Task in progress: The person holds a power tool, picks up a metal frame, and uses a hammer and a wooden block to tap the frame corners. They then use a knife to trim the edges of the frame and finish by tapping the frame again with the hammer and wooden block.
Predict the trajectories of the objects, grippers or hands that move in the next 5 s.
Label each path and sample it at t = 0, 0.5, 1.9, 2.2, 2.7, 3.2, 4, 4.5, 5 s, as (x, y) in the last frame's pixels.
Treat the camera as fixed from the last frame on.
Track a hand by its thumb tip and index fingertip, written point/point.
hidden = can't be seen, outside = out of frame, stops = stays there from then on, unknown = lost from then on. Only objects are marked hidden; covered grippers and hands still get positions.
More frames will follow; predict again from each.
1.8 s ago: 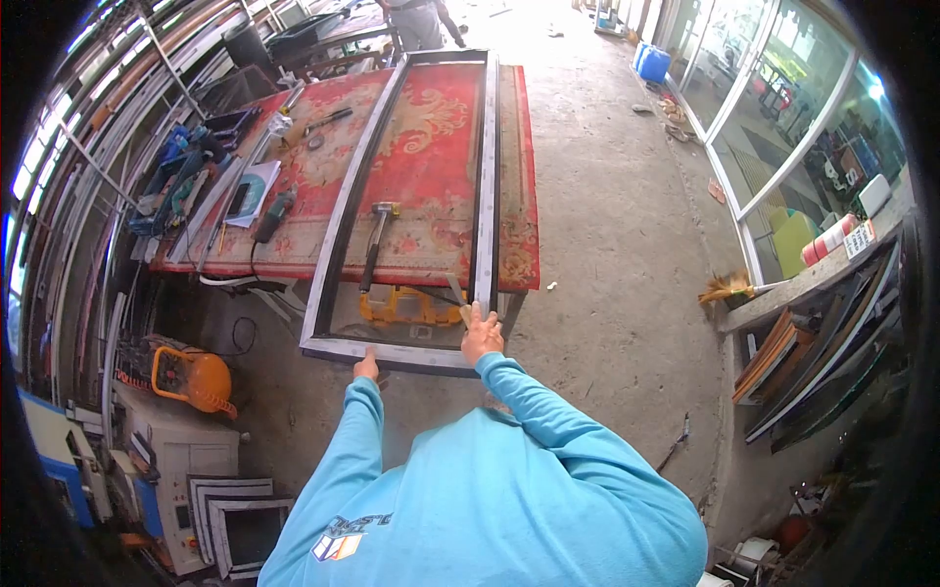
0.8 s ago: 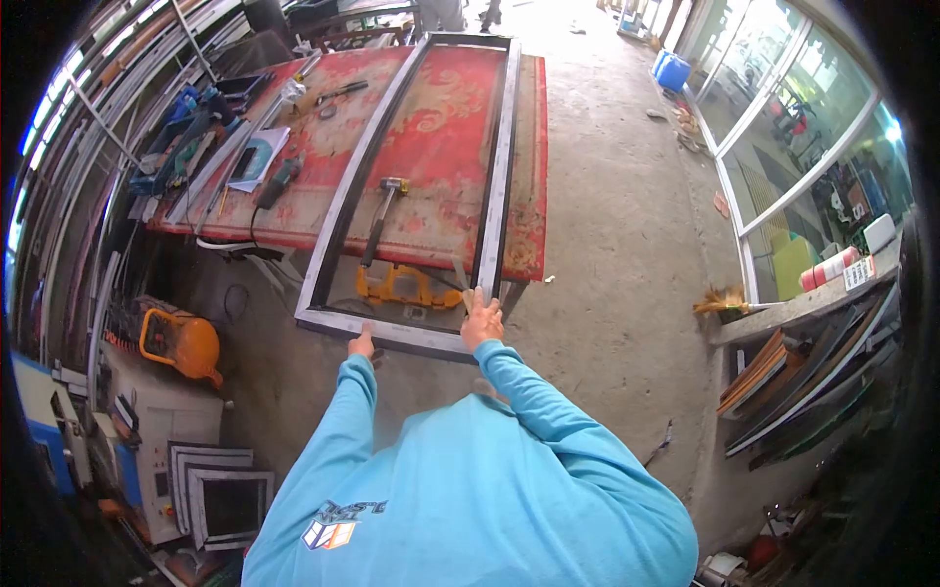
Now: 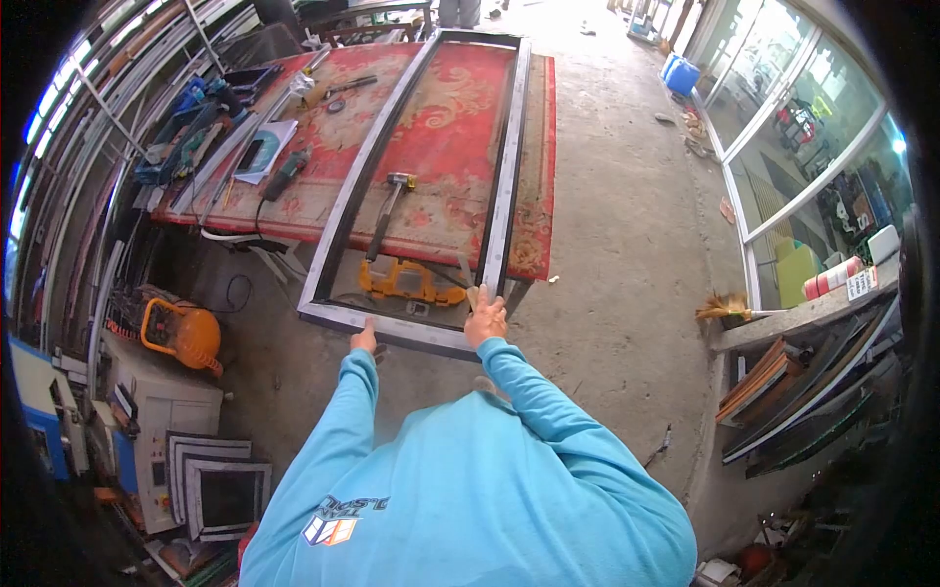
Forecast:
wooden-handled knife: (470, 285) (471, 285) (470, 282) (470, 282) (470, 283) (472, 284) (529, 387) (521, 368) (529, 357)
left hand: (368, 313)/(371, 333) (369, 312)/(370, 333) (369, 312)/(367, 336) (371, 311)/(365, 337) (372, 310)/(363, 336) (373, 311)/(363, 335) (376, 311)/(369, 331) (431, 327)/(418, 315) (417, 316)/(411, 304)
right hand: (472, 316)/(485, 285) (473, 316)/(485, 285) (474, 315)/(485, 284) (473, 315)/(486, 285) (473, 315)/(486, 285) (474, 315)/(487, 284) (513, 407)/(530, 387) (523, 390)/(530, 375) (553, 369)/(534, 347)

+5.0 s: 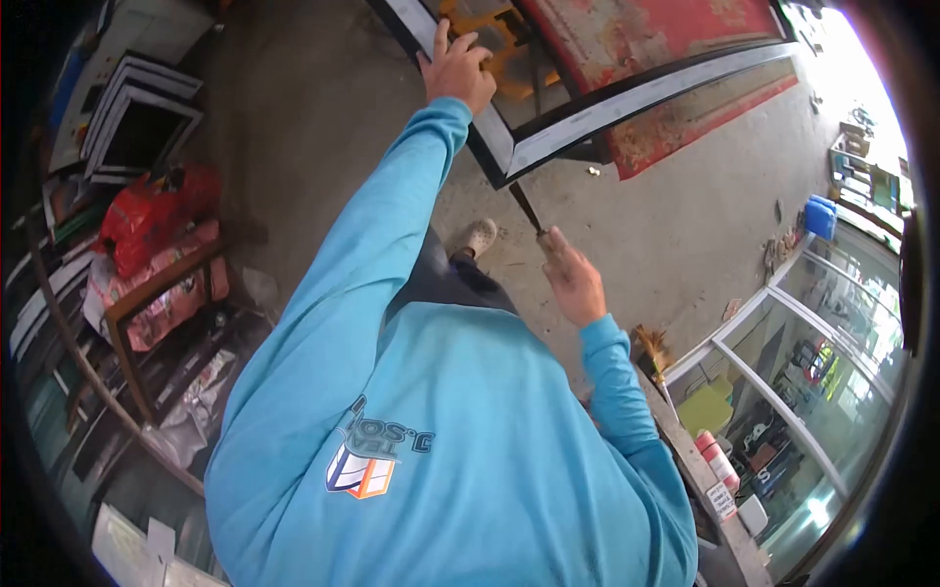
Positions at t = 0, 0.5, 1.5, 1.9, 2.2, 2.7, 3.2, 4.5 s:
wooden-handled knife: (540, 232) (521, 249) (269, 87) (402, 153) (541, 261) (568, 221) (561, 203) (542, 202)
mallet with yellow tip and black grip: hidden hidden outside (609, 22) (680, 194) (626, 342) (615, 332) (605, 307)
left hand: (479, 72)/(486, 55) (493, 80)/(483, 60) (283, 90)/(277, 86) (412, 173)/(415, 138) (542, 279)/(561, 259) (575, 241)/(585, 219) (573, 227)/(580, 204) (550, 224)/(563, 203)
right hand: (546, 269)/(555, 231) (534, 276)/(539, 250) outside outside/(600, 16) (669, 199)/(655, 197) (622, 345)/(607, 353) (611, 335)/(598, 343) (615, 302)/(599, 310)

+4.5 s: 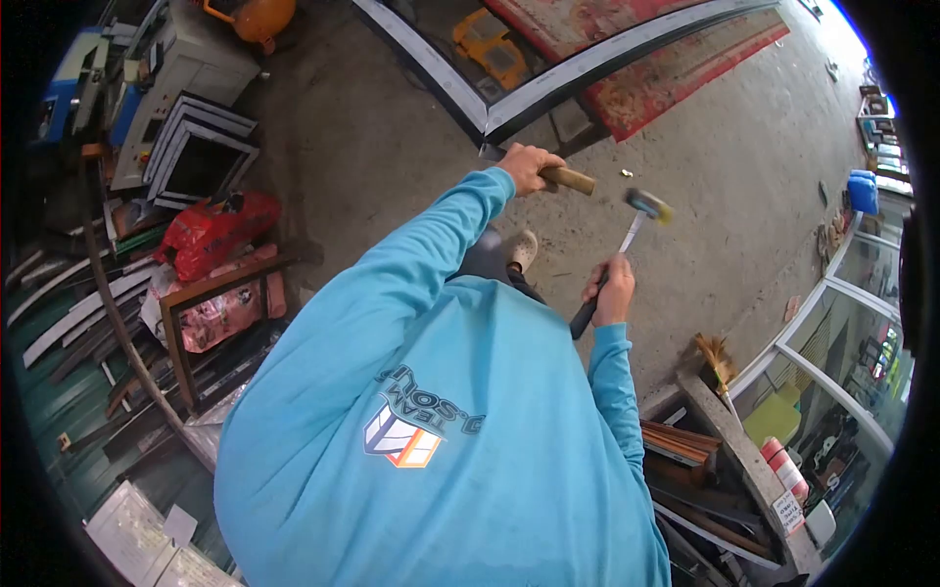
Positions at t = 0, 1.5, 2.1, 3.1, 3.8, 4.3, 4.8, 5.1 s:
wooden-handled knife: (540, 170) (467, 123) (477, 123) (389, 223) (361, 196) (429, 118) (535, 154) (529, 153)
mallet with yellow tip and black grip: (617, 260) (579, 212) (509, 150) (605, 208) (585, 1) stops
left hand: (552, 189)/(561, 168) (481, 140)/(484, 132) (499, 130)/(495, 128) (407, 223)/(404, 218) (366, 203)/(371, 184) (432, 139)/(452, 115) (452, 61)/(409, 63) (443, 59)/(402, 63)
right hand: (626, 254)/(611, 265) (580, 237)/(595, 247) (524, 187)/(548, 187) (599, 232)/(602, 221) (572, 27)/(584, 15) (436, 134)/(444, 97) (561, 170)/(546, 142) (555, 168)/(532, 143)

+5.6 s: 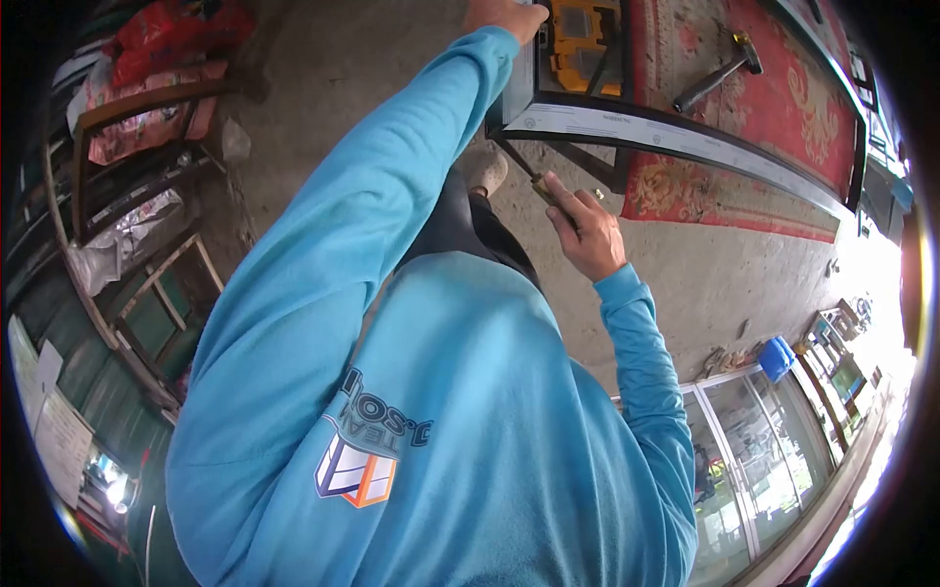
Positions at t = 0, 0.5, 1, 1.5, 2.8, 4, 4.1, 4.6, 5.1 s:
wooden-handled knife: (540, 183) (540, 180) (534, 186) (521, 193) (545, 166) (538, 162) (541, 160) (531, 170) hidden
right hand: (553, 213)/(549, 176) (554, 213)/(550, 177) (547, 217)/(547, 180) (529, 226)/(536, 187) (563, 191)/(553, 154) (558, 189)/(547, 151) (561, 185)/(548, 148) (538, 190)/(541, 159) unknown

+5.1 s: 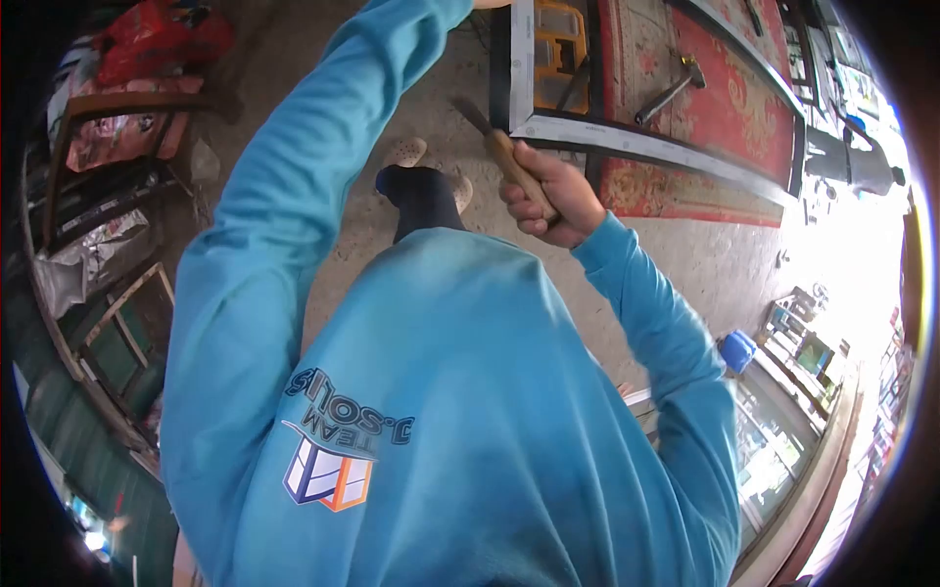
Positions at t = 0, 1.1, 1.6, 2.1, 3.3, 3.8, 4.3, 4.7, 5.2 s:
wooden-handled knife: hidden (532, 166) (537, 160) (540, 152) (531, 170) (536, 148) (540, 133) (532, 166) (521, 178)

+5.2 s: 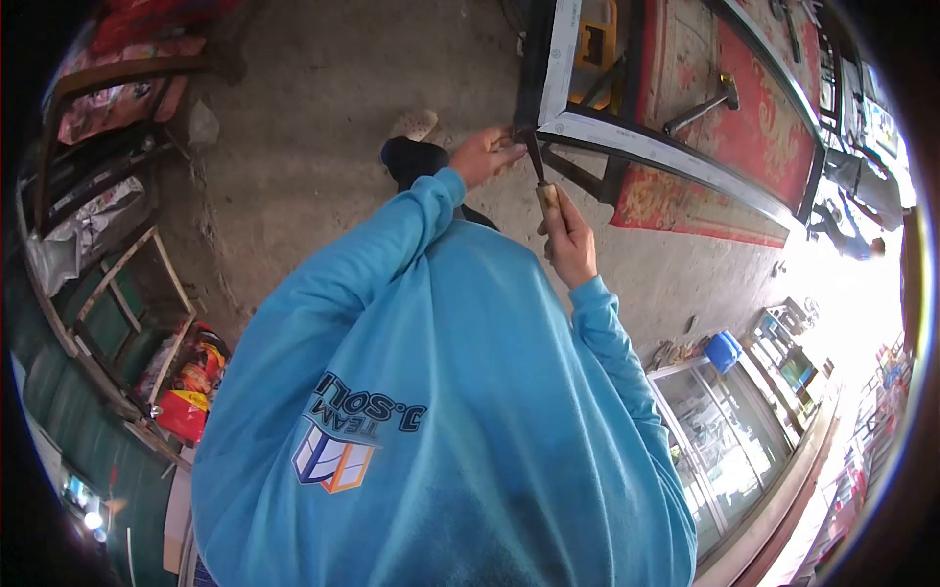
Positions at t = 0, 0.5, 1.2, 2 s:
wooden-handled knife: (545, 188) (552, 180) (564, 165) (563, 140)
left hand: (527, 151)/(523, 142) (525, 149)/(517, 133) (531, 155)/(525, 139) (510, 144)/(509, 139)
right hand: (550, 211)/(549, 191) (563, 203)/(565, 179) (573, 174)/(570, 168) (616, 132)/(540, 119)

